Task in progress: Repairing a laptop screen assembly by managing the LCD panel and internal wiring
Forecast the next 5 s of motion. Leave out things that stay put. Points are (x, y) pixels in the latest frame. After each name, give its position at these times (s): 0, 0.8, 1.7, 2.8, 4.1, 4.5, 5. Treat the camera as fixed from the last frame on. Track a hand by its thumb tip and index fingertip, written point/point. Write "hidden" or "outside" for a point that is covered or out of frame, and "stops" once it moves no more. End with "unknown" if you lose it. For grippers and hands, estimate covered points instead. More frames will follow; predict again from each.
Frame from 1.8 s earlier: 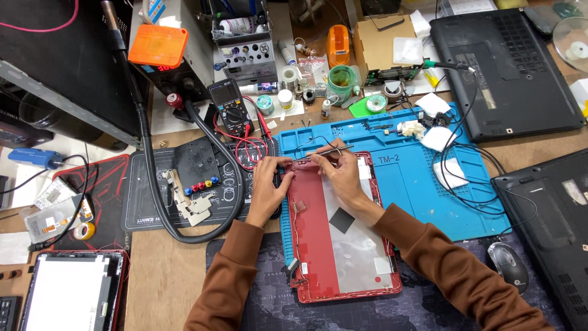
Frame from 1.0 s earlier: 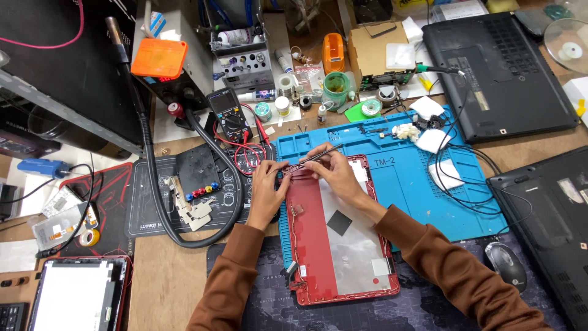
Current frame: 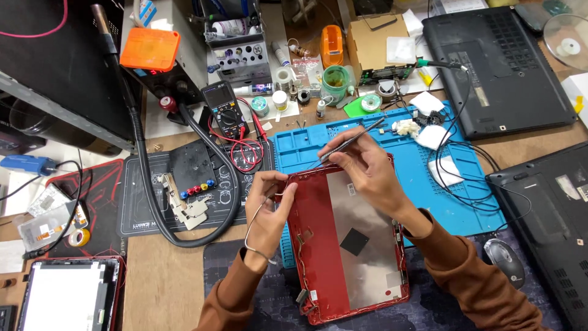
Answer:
red laptop screen back cover: (347, 239) (353, 245) (354, 250) (356, 257) (353, 118) stops
metal tweezers: (350, 141) (334, 149) (345, 140) (376, 140) (343, 168) stops
left hand: (293, 184)/(284, 178) (299, 191)/(293, 187) (303, 204)/(293, 175) (314, 197)/(325, 208) (287, 169)/(290, 157) stops
right hand: (331, 153)/(328, 146) (319, 163)/(314, 155) (331, 149)/(329, 143) (360, 146)/(360, 141) (328, 180)/(330, 167) stops

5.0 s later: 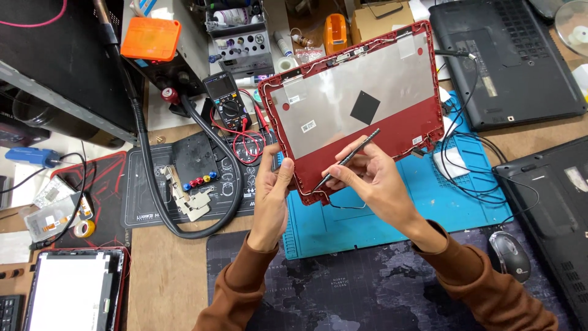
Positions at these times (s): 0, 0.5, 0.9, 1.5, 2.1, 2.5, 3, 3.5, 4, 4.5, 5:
red laptop screen back cover: (353, 110) (358, 110) (355, 116) (355, 117) (340, 103) (341, 103) (342, 102) (348, 112) (354, 160) (354, 157) (358, 153)
metal tweezers: (348, 159) (356, 156) (342, 160) (341, 160) (358, 222) (352, 215) (351, 213) (352, 220) (337, 218) (346, 200) (350, 194)
left hand: (288, 161)/(290, 147) (290, 157)/(294, 145) (289, 163)/(292, 151) (287, 162)/(291, 150) (277, 163)/(277, 150) (277, 165)/(278, 153) (277, 166)/(277, 154) (282, 165)/(282, 153) (289, 179)/(293, 170) (290, 180)/(294, 163) (305, 204)/(295, 159)
right hand: (331, 169)/(335, 158) (341, 165)/(345, 154) (327, 172)/(330, 160) (326, 172)/(329, 161) (327, 218)/(342, 217) (324, 212)/(337, 210) (324, 208)/(336, 208) (325, 212)/(334, 214) (317, 217)/(324, 213) (326, 201)/(335, 196) (333, 195)/(343, 192)

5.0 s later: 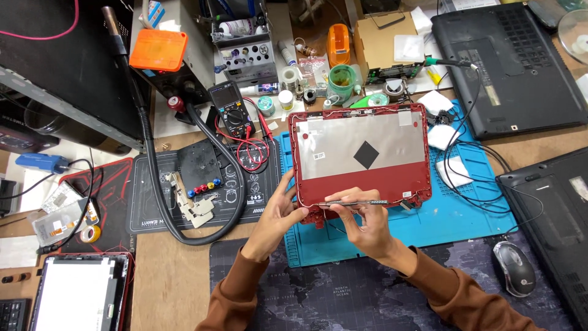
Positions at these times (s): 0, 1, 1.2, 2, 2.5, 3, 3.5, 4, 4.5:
metal tweezers: (352, 203) (365, 183) (366, 170) (348, 167) (345, 164) (342, 162) (343, 166) (349, 162) (356, 163)
left hand: (307, 212)/(297, 167) (309, 205)/(303, 165) (310, 206)/(306, 166) (312, 205)/(311, 168) (310, 205)/(310, 169) (311, 210)/(306, 174) (310, 204)/(305, 163) (308, 197)/(304, 161) (309, 191)/(306, 157)
right hand: (335, 204)/(345, 201) (350, 188)/(358, 181) (357, 174)/(364, 166) (338, 169)/(345, 159) (335, 163)/(342, 157) (330, 161)/(338, 153) (333, 164)/(340, 158) (340, 163)/(347, 156) (349, 166)/(356, 157)

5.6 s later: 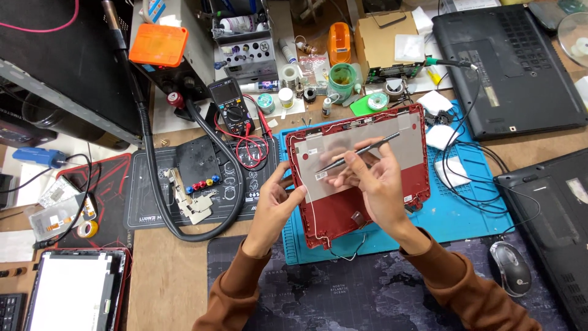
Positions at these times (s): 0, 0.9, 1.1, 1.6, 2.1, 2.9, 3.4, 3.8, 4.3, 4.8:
metal tweezers: (358, 153) (346, 155) (347, 156) (363, 151) (355, 156) (382, 140) (356, 128) (344, 110) (372, 99) (398, 102)
left hand: (303, 187)/(302, 159) (307, 195)/(307, 166) (307, 195)/(307, 168) (305, 198)/(304, 169) (303, 199)/(299, 166) (302, 199)/(301, 158) (302, 202)/(300, 160) (303, 202)/(300, 160) (301, 201)/(300, 160) (299, 194)/(290, 154)
right hand: (350, 154)/(358, 146) (336, 156)/(346, 147) (338, 158)/(349, 149) (355, 150)/(366, 143) (344, 157)/(353, 148) (365, 145)/(380, 136) (341, 136)/(351, 125) (331, 120)/(335, 107) (360, 106)/(364, 93) (385, 108)/(388, 99)

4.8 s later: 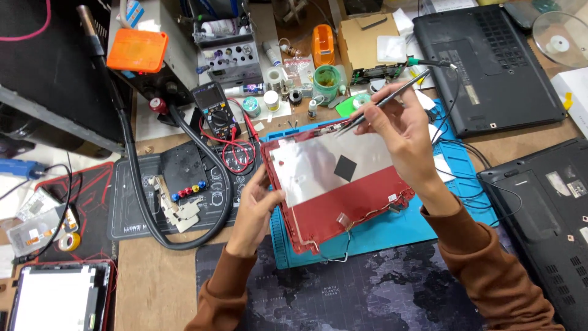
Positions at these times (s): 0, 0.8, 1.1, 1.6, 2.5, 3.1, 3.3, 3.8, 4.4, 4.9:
red laptop screen back cover: (336, 177) (334, 215) (326, 232) (333, 225) (333, 244) (334, 244) stops
metal tweezers: (382, 102) (372, 130) (365, 142) (364, 148) (420, 134) (348, 121) (340, 128) (337, 126) (327, 126) (328, 126)
left hand: (288, 196)/(278, 157) (278, 164)/(288, 151) (290, 173)/(298, 164) (274, 148)/(295, 156) (300, 188)/(298, 165) (310, 183)/(296, 155) (309, 182)/(296, 156) (312, 189)/(300, 160) (308, 188)/(305, 169) (308, 188)/(305, 170)
right hand: (369, 108)/(372, 99) (360, 140)/(358, 126) (356, 148)/(354, 139) (352, 150)/(354, 141) (401, 134)/(405, 129) (336, 131)/(337, 120) (330, 135)/(330, 123) (325, 137)/(322, 126) (318, 138)/(314, 126) (317, 137)/(313, 128)

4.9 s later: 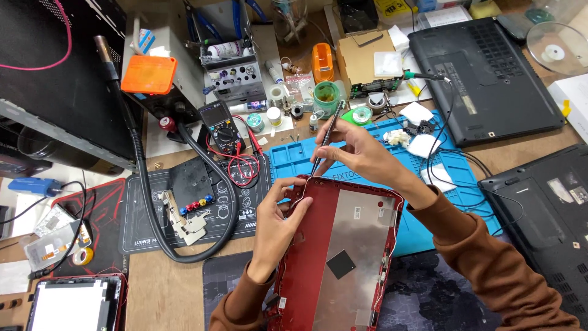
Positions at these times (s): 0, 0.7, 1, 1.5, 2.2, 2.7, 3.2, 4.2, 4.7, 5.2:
red laptop screen back cover: (334, 257) (333, 260) (331, 260) (332, 259) (336, 242) (334, 242) (335, 243) (336, 261) (337, 263) (345, 244)
metal tweezers: (326, 140) (325, 147) (325, 150) (348, 153) (345, 138) (357, 133) (359, 144) (336, 161) (335, 166) (328, 154)
left hand: (310, 199)/(306, 182) (304, 196)/(300, 183) (303, 197)/(303, 189) (302, 194)/(300, 187) (289, 190)/(286, 184) (286, 191)/(283, 184) (287, 191)/(284, 185) (305, 202)/(300, 192) (318, 200)/(315, 203) (306, 183)/(302, 183)
right hand: (316, 151)/(313, 142) (316, 159)/(312, 151) (316, 160)/(313, 153) (339, 161)/(336, 155) (332, 151)/(331, 143) (343, 143)/(343, 136) (341, 155)/(343, 148) (329, 171)/(326, 165) (328, 179)/(324, 175) (317, 164)/(316, 158)

